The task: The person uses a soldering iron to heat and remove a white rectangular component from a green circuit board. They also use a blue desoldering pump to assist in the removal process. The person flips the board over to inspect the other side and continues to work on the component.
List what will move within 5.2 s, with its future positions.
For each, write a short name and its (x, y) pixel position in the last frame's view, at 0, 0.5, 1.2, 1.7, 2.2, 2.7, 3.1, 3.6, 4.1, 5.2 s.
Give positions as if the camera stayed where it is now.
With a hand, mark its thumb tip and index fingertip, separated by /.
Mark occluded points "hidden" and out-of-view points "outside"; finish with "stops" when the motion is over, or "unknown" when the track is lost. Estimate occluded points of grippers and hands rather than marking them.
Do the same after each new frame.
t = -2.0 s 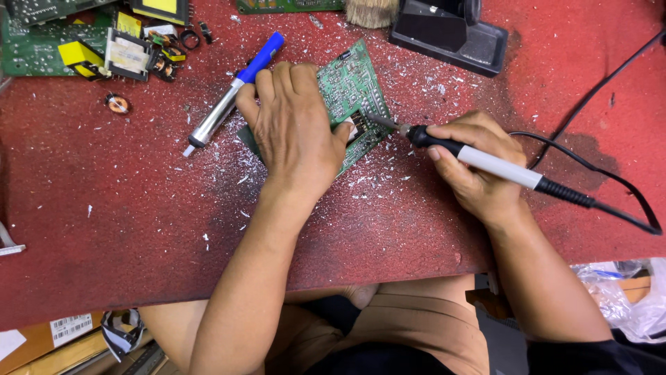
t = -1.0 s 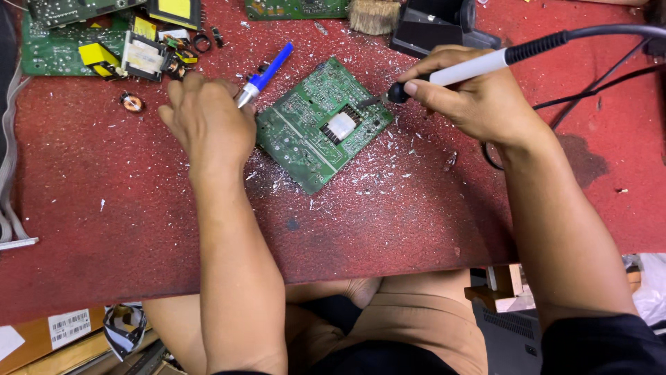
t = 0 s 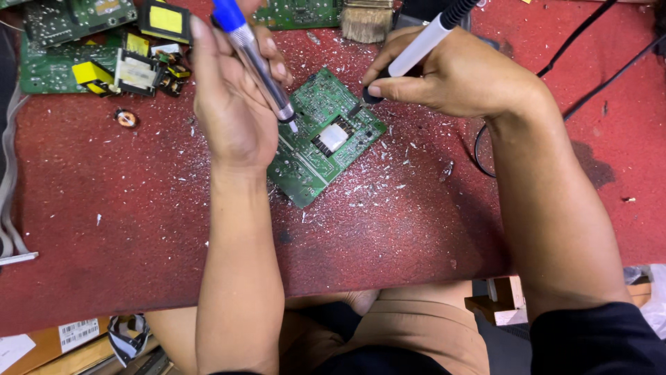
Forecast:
soldering iron with white and black handle: (416, 50) (425, 60) (458, 80) (493, 86) (471, 98) (471, 94) (469, 97) (467, 97) (481, 96) (485, 157)
blue and silver desoldering pump: (253, 57) (257, 67) (284, 50) (349, 40) (243, 74) (184, 70) (233, 79) (235, 115) stops
green and brown circuit board with white component: (319, 135) (319, 135) (319, 135) (319, 135) (319, 135) (319, 135) (319, 135) (319, 135) (324, 123) (333, 113)
left hand: (192, 30)/(253, 10) (205, 38)/(277, 13) (290, 53)/(308, 39) (336, 59)/(342, 41) (163, 54)/(233, 101) (115, 46)/(126, 28) (242, 56)/(227, 64) (314, 93)/(278, 83) (346, 135)/(295, 81) (347, 133)/(297, 86)
right hand: (371, 93)/(366, 83) (379, 99)/(369, 86) (406, 93)/(399, 85) (438, 92)/(434, 81) (419, 102)/(414, 91) (422, 99)/(417, 89) (419, 102)/(415, 92) (417, 102)/(413, 90) (428, 99)/(424, 89) (437, 143)/(436, 128)

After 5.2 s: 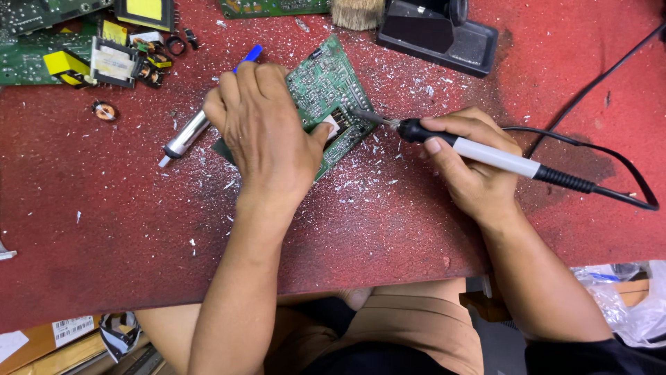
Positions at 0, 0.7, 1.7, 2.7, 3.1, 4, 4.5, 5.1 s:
soldering iron with white and black handle: (479, 152) (473, 155) (467, 160) (466, 153) (471, 151) (475, 142) (474, 146) (468, 124)
left hand: (336, 127)/(281, 77) (338, 128)/(290, 79) (336, 123)/(300, 85) (335, 125)/(295, 87) (336, 124)/(297, 86) (337, 125)/(294, 87) (337, 124)/(294, 82) (337, 120)/(290, 62)
right hand: (429, 138)/(428, 122) (424, 145)/(423, 124) (417, 152)/(417, 129) (414, 148)/(417, 126) (419, 141)/(427, 123) (425, 135)/(431, 119) (424, 142)/(427, 123) (415, 134)/(415, 109)

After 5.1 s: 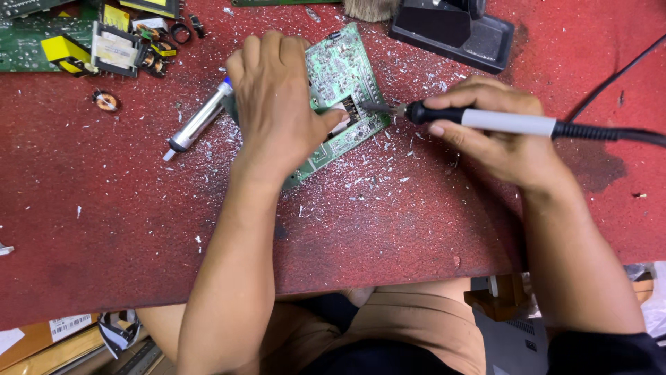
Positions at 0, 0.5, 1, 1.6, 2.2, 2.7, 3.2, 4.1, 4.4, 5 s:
soldering iron with white and black handle: (487, 121) (473, 59) (476, 63) (476, 80) (481, 77) (542, 43) (491, 67) (497, 64) (494, 65) (488, 68)
blue and silver desoldering pump: (218, 100) (218, 100) (220, 92) (263, 34) (305, 37) (383, 44) (238, 7) (240, 28) (194, 44) (166, 28)
left hand: (348, 114)/(301, 53) (263, 53)/(246, 39) (215, 109)/(214, 81) outside (264, 31)/(315, 44) (393, 56)/(391, 53) (220, 33)/(240, 91) (212, 46)/(258, 24) (145, 18)/(224, 73) (122, 15)/(171, 5)
right hand: (430, 130)/(431, 104) (415, 93)/(406, 71) (416, 94)/(409, 73) (420, 103)/(415, 84) (424, 94)/(419, 76) (484, 44)/(484, 27) (432, 81)/(430, 66) (438, 74)/(437, 58) (434, 77)/(433, 61) (430, 81)/(429, 66)

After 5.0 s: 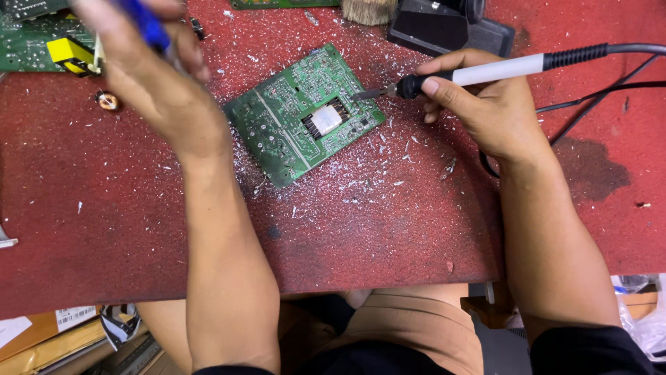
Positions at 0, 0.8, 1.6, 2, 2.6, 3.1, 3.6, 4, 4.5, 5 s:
soldering iron with white and black handle: (483, 73) (480, 74) (479, 75) (479, 74) (525, 54) (507, 71) (503, 164) (484, 164) stops
blue and silver desoldering pump: (152, 33) (204, 33) (137, 35) (208, 74) (197, 81) stops
green and brown circuit board with white component: (306, 115) (306, 115) (306, 115) (306, 115) (316, 112) (322, 107) (329, 110) (327, 109) stops
left hand: (110, 20)/(162, 10) (210, 29)/(199, 76) (95, 21)/(138, 10) (229, 53)/(214, 57) (342, 103)/(283, 65) (346, 126)/(295, 68) (351, 124)/(303, 76) (348, 123)/(303, 78) stops
right hand: (425, 85)/(424, 71) (424, 84)/(424, 70) (420, 87)/(420, 73) (421, 85)/(421, 71) (466, 48)/(463, 45) (442, 77)/(443, 70) (449, 146)/(456, 130) (436, 143)/(439, 129) stops

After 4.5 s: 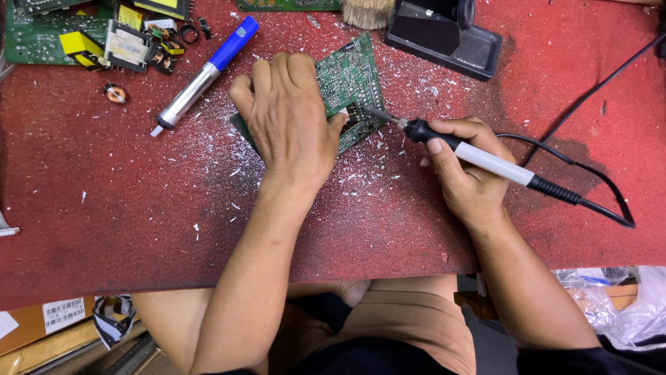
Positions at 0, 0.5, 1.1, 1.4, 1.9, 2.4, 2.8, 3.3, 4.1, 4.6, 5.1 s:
soldering iron with white and black handle: (479, 157) (477, 157) (472, 161) (473, 162) (475, 158) (472, 157) (471, 159) (473, 152) (473, 148) (485, 135) (479, 139)
green and brown circuit board with white component: (334, 97) (332, 96) (339, 95) (342, 97) (343, 98) (335, 95) (339, 94) (341, 93) (320, 96) (382, 155) (381, 172)
left hand: (348, 121)/(309, 76) (347, 120)/(311, 76) (353, 116)/(314, 74) (351, 117)/(320, 78) (352, 117)/(320, 77) (342, 120)/(311, 74) (340, 117)/(315, 74) (339, 117)/(314, 76) (324, 110)/(279, 54) (410, 188)/(409, 160) (373, 171)/(362, 149)
right hand: (433, 139)/(438, 125) (432, 139)/(433, 125) (424, 149)/(429, 130) (424, 149)/(428, 132) (424, 145)/(429, 128) (420, 146)/(425, 126) (420, 146)/(426, 128) (420, 138)/(427, 118) (437, 132)/(447, 107) (433, 127)/(472, 84) (431, 131)/(461, 92)

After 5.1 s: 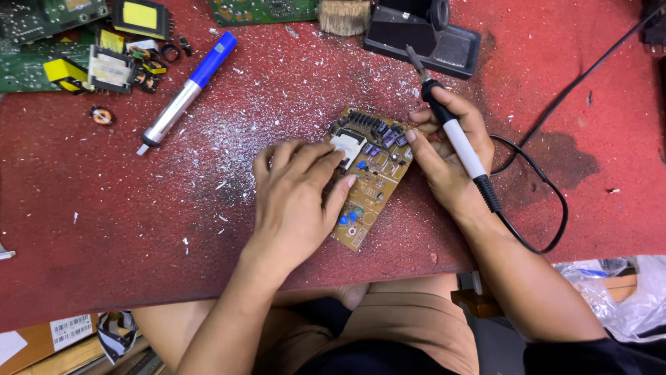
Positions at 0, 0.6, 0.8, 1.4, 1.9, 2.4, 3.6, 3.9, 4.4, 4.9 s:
soldering iron with white and black handle: (458, 139) (448, 137) (442, 142) (424, 167) (457, 141) (461, 137) (450, 141) (462, 131) (468, 128) (446, 132)
green and brown circuit board with white component: (351, 179) (349, 176) (347, 169) (347, 170) (376, 136) (380, 133) (372, 133) (375, 129) (292, 69) (302, 120)
left hand: (352, 176)/(342, 155) (356, 161)/(334, 134) (353, 153)/(332, 128) (351, 143)/(321, 138) (360, 99)/(314, 122) (353, 79)/(299, 84) (306, 181)/(344, 125) (362, 210)/(362, 132) (244, 127)/(264, 107) (260, 172)/(282, 143)
right hand: (410, 134)/(437, 93) (402, 137)/(428, 95) (396, 142)/(422, 97) (380, 227)/(412, 117) (415, 153)/(449, 90) (419, 148)/(454, 87) (411, 148)/(445, 92) (434, 146)/(456, 81) (432, 142)/(461, 74) (420, 125)/(425, 86)

